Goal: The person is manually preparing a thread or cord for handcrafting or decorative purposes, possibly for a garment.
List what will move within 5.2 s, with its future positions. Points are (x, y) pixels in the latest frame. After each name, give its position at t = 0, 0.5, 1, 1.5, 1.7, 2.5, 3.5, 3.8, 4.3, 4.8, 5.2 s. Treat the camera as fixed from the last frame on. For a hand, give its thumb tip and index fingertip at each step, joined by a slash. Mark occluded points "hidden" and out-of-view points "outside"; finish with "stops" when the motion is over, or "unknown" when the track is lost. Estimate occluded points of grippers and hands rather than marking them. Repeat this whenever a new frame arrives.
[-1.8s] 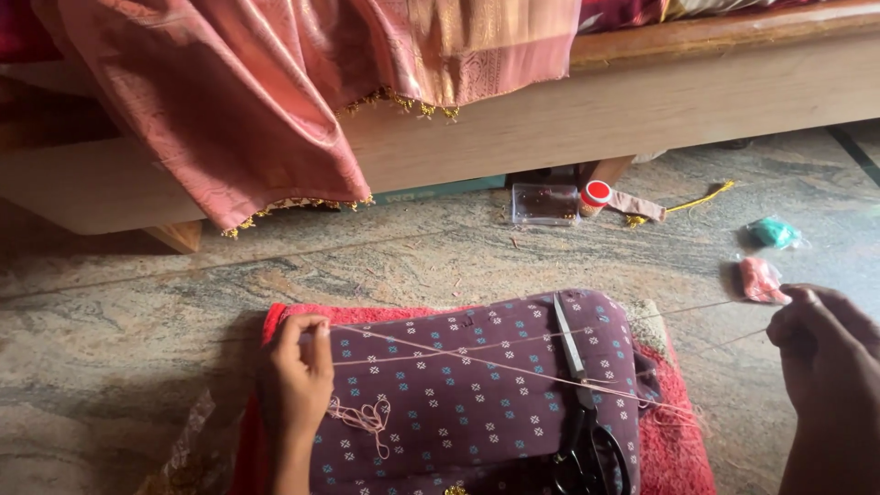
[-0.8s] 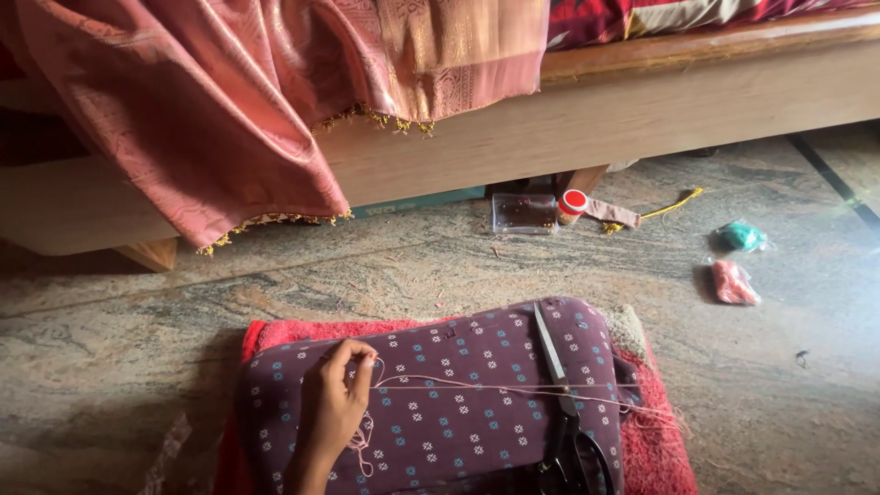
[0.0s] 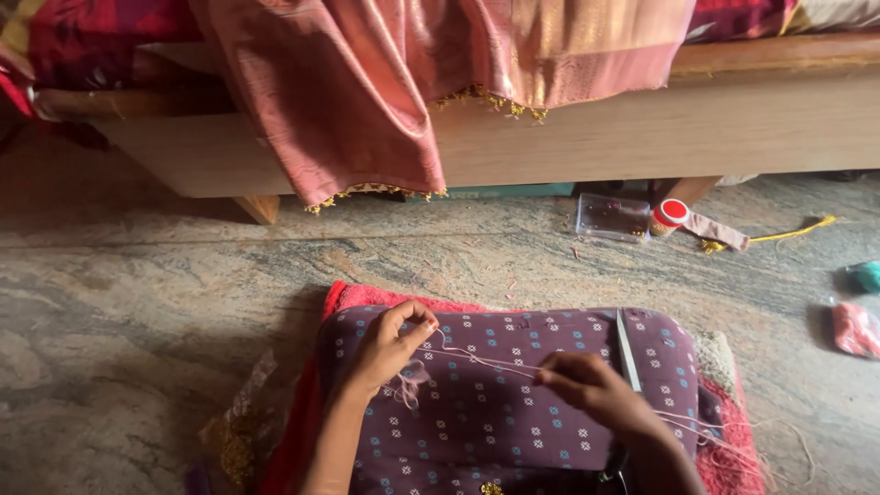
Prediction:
thin pink thread: (474, 359) (523, 368) (515, 369) (513, 369) (513, 370) (498, 358) (511, 365) (520, 375) (516, 363) (527, 363) (551, 369)
left hand: (433, 322)/(432, 327) (424, 320)/(420, 325) (411, 319)/(409, 322) (414, 352)/(414, 340) (452, 364)/(444, 356) (365, 312)/(374, 308) (317, 300)/(320, 299) (439, 390)/(461, 344) (420, 353)/(425, 334) (415, 365)/(410, 363) (505, 378)/(504, 372)
right hand: (536, 377)/(530, 385) (782, 383)/(765, 369) (795, 388)/(814, 360) (566, 398)/(569, 388) (574, 413)/(576, 403) (584, 435)/(591, 426) (577, 459)/(582, 443) (585, 465)/(589, 447) (596, 456)/(595, 440) (652, 449)/(654, 434) (634, 406)/(634, 393)

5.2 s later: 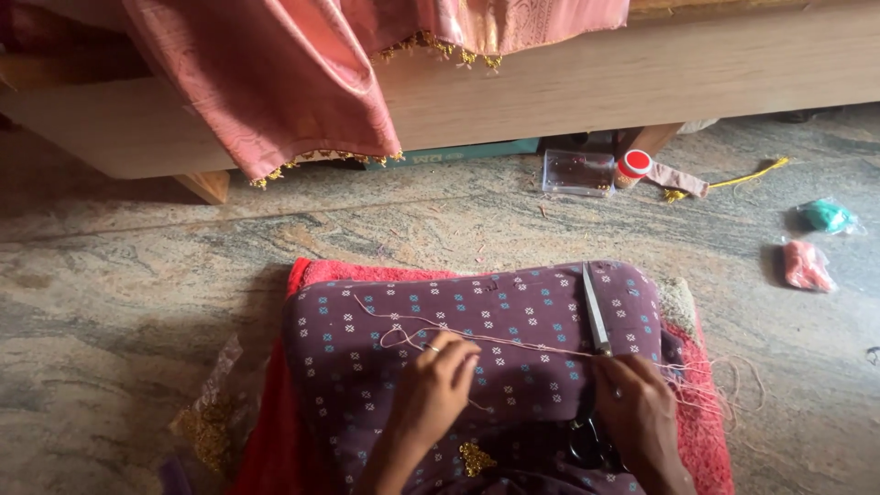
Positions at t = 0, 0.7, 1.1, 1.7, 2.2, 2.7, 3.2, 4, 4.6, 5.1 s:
thin pink thread: (516, 344) (533, 347) (569, 369) (549, 368) (506, 366) (503, 349) (451, 353) (529, 313) (552, 291) (550, 293)
left hand: (472, 357)/(471, 351) (622, 398)/(623, 356) (526, 385)/(529, 391) (405, 317)/(415, 311) (461, 368)/(462, 366) (369, 304)/(377, 298) (343, 315)/(354, 312) (397, 345)/(404, 349) (426, 300)/(431, 303) (429, 301)/(436, 305)
right hand: (598, 372)/(598, 359) (635, 386)/(637, 371) (753, 354)/(747, 352) (765, 286)/(769, 281) (532, 385)/(526, 371) (641, 367)/(635, 352) (580, 379)/(569, 369) (690, 279)/(686, 274) (680, 288)/(676, 287) (686, 291)/(680, 292)

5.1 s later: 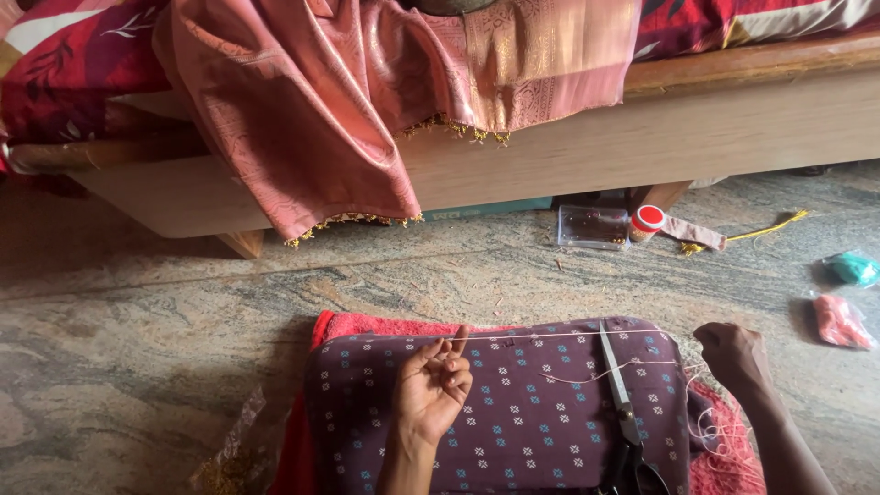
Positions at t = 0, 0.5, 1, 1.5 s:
thin pink thread: (557, 336) (566, 330) (571, 332) (578, 333)
left hand: (437, 344)/(443, 348) (442, 333)/(446, 334) (444, 334)/(450, 336) (449, 335)/(458, 335)
right hand: (701, 331)/(695, 332) (704, 336)/(700, 338) (711, 345)/(704, 345) (708, 348)/(701, 349)

